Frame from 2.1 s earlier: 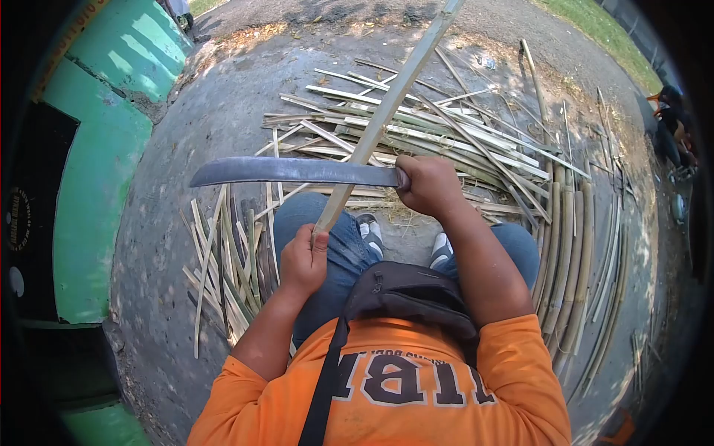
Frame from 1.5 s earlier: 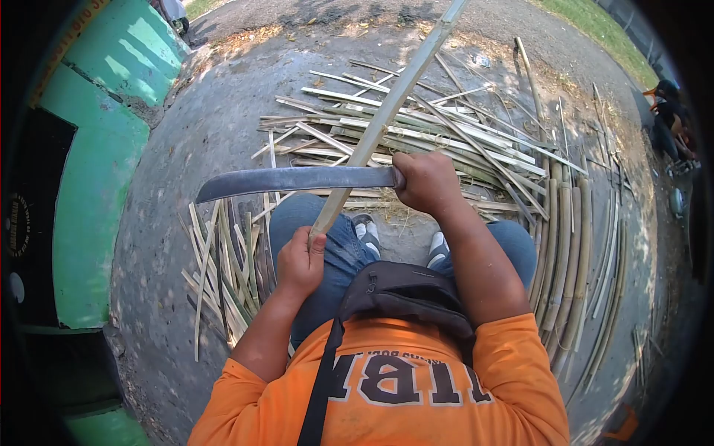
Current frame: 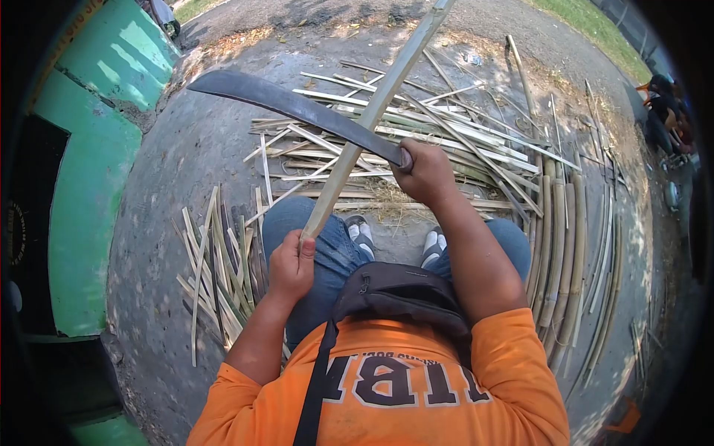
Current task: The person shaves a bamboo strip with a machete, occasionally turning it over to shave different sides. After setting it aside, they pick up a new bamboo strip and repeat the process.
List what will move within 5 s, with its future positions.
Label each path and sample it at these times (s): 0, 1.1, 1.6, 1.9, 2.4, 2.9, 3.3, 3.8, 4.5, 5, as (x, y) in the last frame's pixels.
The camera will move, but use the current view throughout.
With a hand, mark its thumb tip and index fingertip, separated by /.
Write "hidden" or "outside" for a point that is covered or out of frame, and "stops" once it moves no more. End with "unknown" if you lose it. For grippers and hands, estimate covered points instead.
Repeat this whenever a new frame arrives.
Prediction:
long steel machete: (312, 113) (340, 82) (312, 129) (327, 103) (324, 159) (297, 156) (298, 163) (298, 170) (292, 171) (319, 131)
long pale bamboo strip: (368, 120) (374, 126) (377, 122) (388, 111) (382, 117) (354, 116) (353, 121) (350, 126) stops
right hand: (396, 161)/(401, 156) (410, 149)/(418, 144) (403, 176)/(407, 163) (421, 147)/(433, 132) (411, 165)/(417, 161) (382, 174)/(391, 171) (383, 170)/(388, 168) (382, 172)/(385, 169) (376, 176)/(381, 172) (399, 155)/(403, 156)

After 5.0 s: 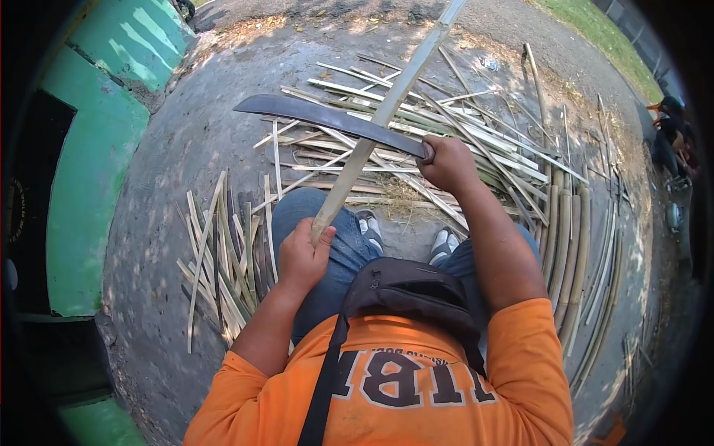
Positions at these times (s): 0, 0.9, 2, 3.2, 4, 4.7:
long steel machete: (344, 122) (329, 151) (337, 159) (337, 145) (342, 133) (319, 170)
long pale bamboo strip: (378, 122) (388, 125) (396, 128) (389, 120) (388, 120) (398, 125)
right hand: (423, 154)/(426, 154) (418, 160)/(422, 157) (422, 167)/(425, 164) (422, 161)/(425, 160) (423, 158)/(426, 156) (401, 175)/(407, 175)

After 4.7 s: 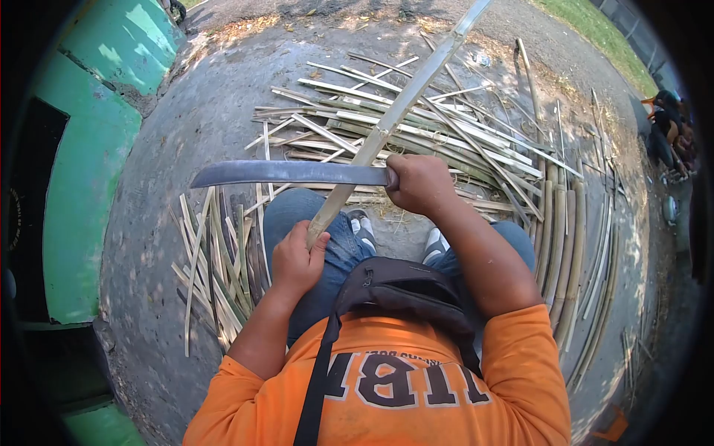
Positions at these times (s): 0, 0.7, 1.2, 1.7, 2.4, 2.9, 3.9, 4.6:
long steel machete: (307, 172) (376, 54) (486, 44) (530, 58) (534, 73) (512, 65) (324, 151) (349, 109)
long pale bamboo strip: (386, 124) (395, 117) (408, 106) (415, 103) (458, 117) (456, 107) (388, 111) (392, 121)
left hand: (326, 232)/(313, 226) (325, 236)/(312, 227) (328, 237)/(314, 228) (332, 238)/(316, 228) (363, 249)/(334, 217) (401, 213)/(373, 192) (348, 210)/(335, 199) (342, 210)/(333, 203)
right hand: (390, 175)/(396, 174) (427, 132)/(437, 133) (454, 114)/(461, 127) (480, 107)/(475, 100) (479, 113)/(471, 113) (464, 114)/(457, 115) (403, 173)/(406, 168) (415, 154)/(417, 153)

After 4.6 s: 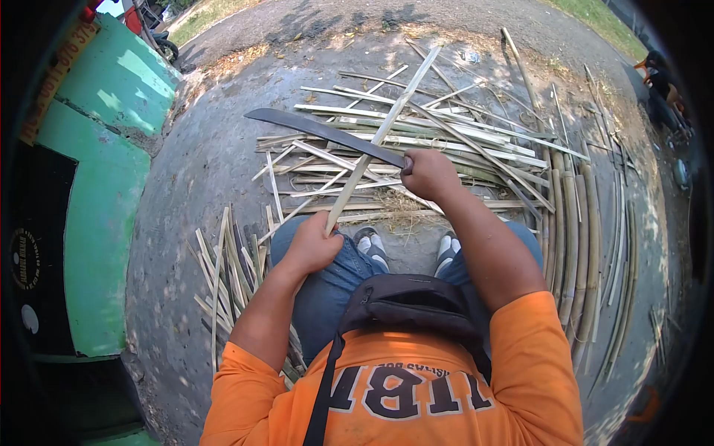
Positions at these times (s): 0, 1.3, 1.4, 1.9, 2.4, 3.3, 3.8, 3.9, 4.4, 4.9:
long steel machete: (335, 135) (322, 169) (323, 171) (326, 166) (325, 153) (337, 144) (336, 150) (342, 139) (349, 129) (336, 173)
right hand: (405, 169)/(408, 167) (401, 184)/(402, 182) (401, 184)/(402, 182) (399, 181)/(402, 181) (399, 177)/(402, 175) (410, 165)/(412, 167) (411, 169)/(413, 168) (414, 163)/(416, 164) (418, 159)/(421, 161) (413, 172)/(414, 170)

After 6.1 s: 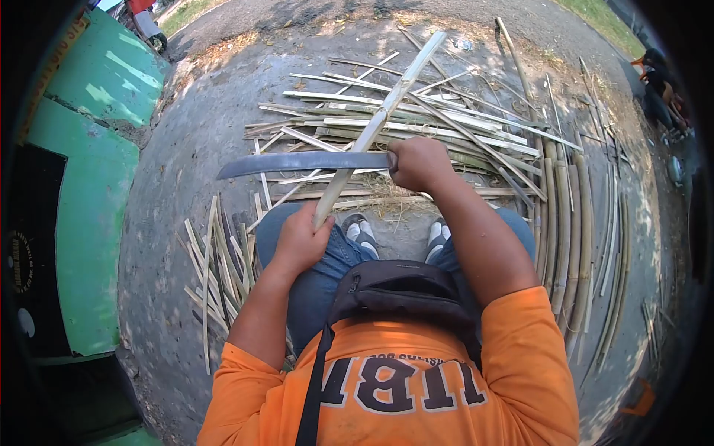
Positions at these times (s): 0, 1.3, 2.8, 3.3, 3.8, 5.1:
long steel machete: (318, 161) (481, 45) (524, 43) (333, 92) (311, 157) (301, 179)
long pale bamboo strip: (371, 129) (391, 124) (412, 120) (383, 111) (372, 119) (360, 122)
left hand: (332, 217)/(323, 213) (340, 222)/(329, 216) (347, 227)/(334, 222) (329, 229)/(317, 226) (320, 230)/(314, 225) (318, 230)/(311, 226)
right hand: (397, 166)/(399, 162) (451, 93)/(455, 104) (486, 121)/(482, 129) (430, 129)/(438, 127) (399, 158)/(401, 154) (389, 169)/(389, 163)

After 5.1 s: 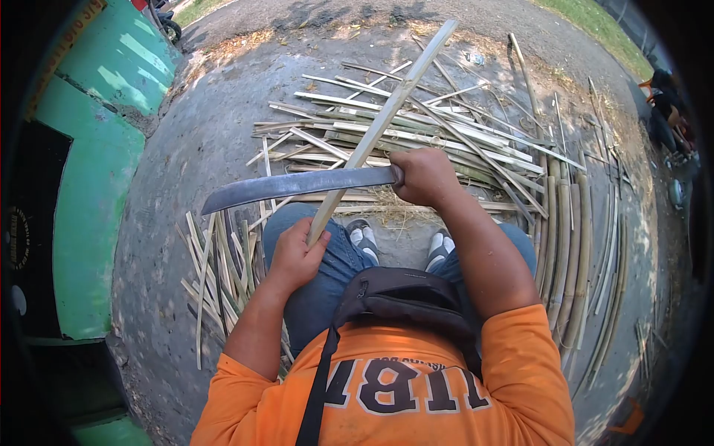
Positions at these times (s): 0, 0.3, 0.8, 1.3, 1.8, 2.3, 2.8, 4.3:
long steel machete: (312, 181) (316, 177) (307, 177) (307, 172) (309, 176) (332, 153) (370, 91) (381, 92)
long pale bamboo strip: (376, 129) (376, 130) (369, 128) (371, 129) (375, 130) (366, 119) (373, 111) (375, 110)
right hand: (400, 177)/(400, 172) (401, 175)/(403, 170) (394, 179)/(398, 173) (395, 179)/(397, 172) (398, 177)/(399, 172) (415, 161)/(417, 161) (448, 148)/(449, 144) (426, 154)/(437, 155)

